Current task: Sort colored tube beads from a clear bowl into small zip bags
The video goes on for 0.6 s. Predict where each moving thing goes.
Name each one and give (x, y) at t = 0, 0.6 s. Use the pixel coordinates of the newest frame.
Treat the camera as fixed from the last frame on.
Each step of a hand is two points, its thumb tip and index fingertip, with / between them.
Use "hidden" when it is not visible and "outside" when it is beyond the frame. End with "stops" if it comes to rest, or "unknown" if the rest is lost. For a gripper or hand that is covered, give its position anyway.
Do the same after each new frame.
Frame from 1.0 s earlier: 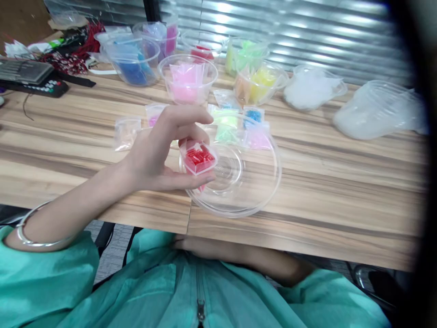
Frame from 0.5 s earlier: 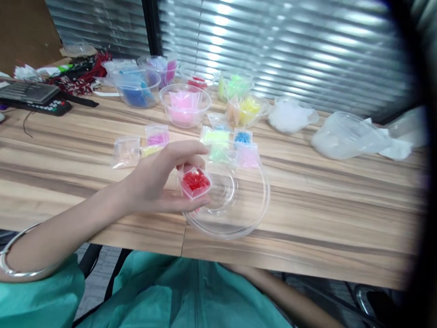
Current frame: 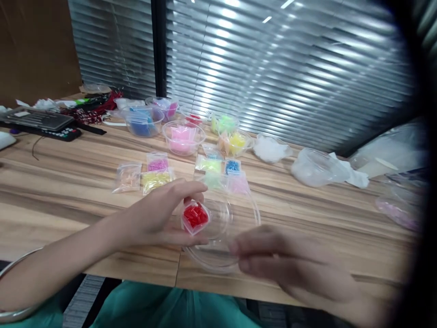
left hand: (203, 241)/(211, 192) (208, 239)/(214, 182)

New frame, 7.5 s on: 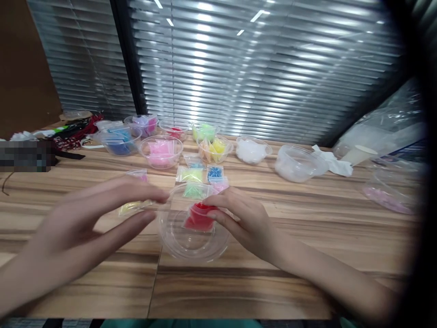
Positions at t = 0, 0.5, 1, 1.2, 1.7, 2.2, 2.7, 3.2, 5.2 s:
small zip bag of red tube beads: (200, 217) (188, 207) (195, 205) (193, 209) (193, 200) (198, 212) (200, 217) (199, 222) (197, 216)
left hand: (143, 219)/(154, 198) (127, 91)/(124, 84) (191, 134)/(215, 153) (166, 200)/(209, 176) (187, 214)/(215, 164) (188, 243)/(220, 191) (187, 246)/(223, 191) (198, 248)/(225, 199) unknown
right hand: (210, 212)/(202, 208) (196, 193)/(191, 191) (207, 190)/(198, 190) (205, 192)/(194, 194) (207, 193)/(196, 195) (205, 225)/(192, 216) (214, 221)/(204, 207) (209, 232)/(199, 211) (222, 213)/(208, 222)

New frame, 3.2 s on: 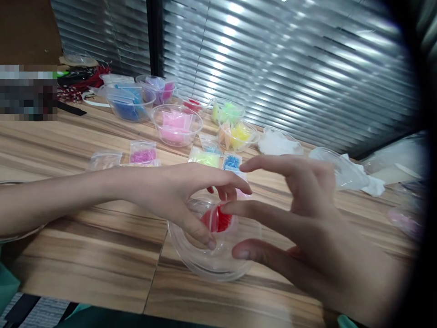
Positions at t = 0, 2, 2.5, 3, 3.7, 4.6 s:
small zip bag of red tube beads: (216, 219) (214, 211) (212, 220) (217, 208) (210, 211) (208, 213)
right hand: (235, 240)/(224, 209) (245, 213)/(226, 221) (246, 215)/(227, 223) (250, 213)/(234, 221) (232, 212)/(225, 213) (226, 208)/(219, 216)

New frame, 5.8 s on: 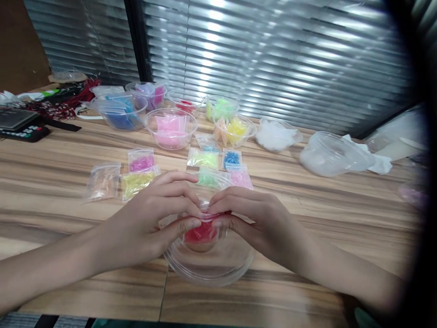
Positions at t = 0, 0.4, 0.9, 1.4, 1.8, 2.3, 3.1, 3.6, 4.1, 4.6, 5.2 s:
large empty clear plastic bowl: (208, 233) (208, 233) (208, 233) (208, 233) (208, 233) (214, 240) (208, 243) (208, 244) (208, 244) (208, 244) (209, 237)
left hand: (198, 217)/(204, 227) (193, 214)/(198, 229) (193, 223)/(208, 218) (194, 222)/(207, 210) (195, 226)/(203, 212) (194, 224)/(203, 213) (194, 217)/(201, 204) (197, 217)/(203, 199) (200, 217)/(205, 204) (198, 216)/(204, 206) (203, 215)/(212, 199)
right hand: (215, 217)/(209, 223) (220, 217)/(208, 230) (214, 223)/(208, 221) (216, 231)/(196, 214) (214, 236)/(187, 224) (213, 236)/(197, 230) (223, 217)/(201, 222) (219, 222)/(214, 217) (225, 215)/(212, 223) (223, 218)/(199, 220) (229, 217)/(201, 223)

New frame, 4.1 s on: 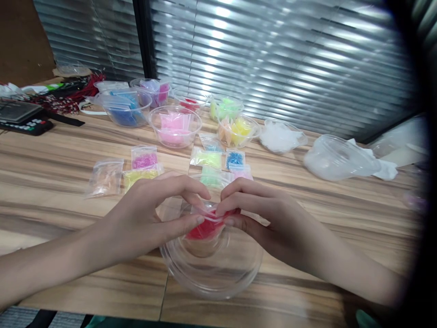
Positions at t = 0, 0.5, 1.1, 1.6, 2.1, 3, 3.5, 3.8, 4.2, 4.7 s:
large empty clear plastic bowl: (211, 244) (211, 244) (212, 237) (213, 236) (209, 256) (209, 252) (212, 236) stops
left hand: (203, 217)/(208, 204) (201, 216)/(208, 206) (206, 215)/(216, 199) (200, 212)/(210, 199) (203, 213)/(206, 205) (202, 212)/(211, 206) (203, 210)/(210, 197) (200, 211)/(214, 202) (196, 214)/(205, 209) (199, 223)/(211, 210)
right hand: (229, 215)/(215, 224) (226, 219)/(203, 219) (232, 217)/(204, 223) (218, 220)/(208, 217) (223, 219)/(216, 221) (227, 213)/(216, 220) (222, 215)/(215, 216) (218, 214)/(213, 211) (216, 217)/(211, 207) (220, 227)/(226, 229)

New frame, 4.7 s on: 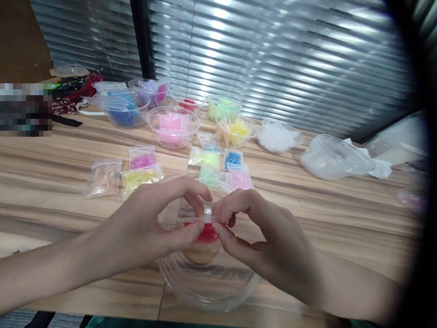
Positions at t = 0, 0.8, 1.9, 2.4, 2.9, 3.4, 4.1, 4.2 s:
small zip bag of red tube beads: (205, 228) (204, 228) hidden hidden (237, 236) (220, 203) (232, 153) (243, 144)
left hand: (197, 222)/(209, 209) (198, 219)/(191, 226) unknown

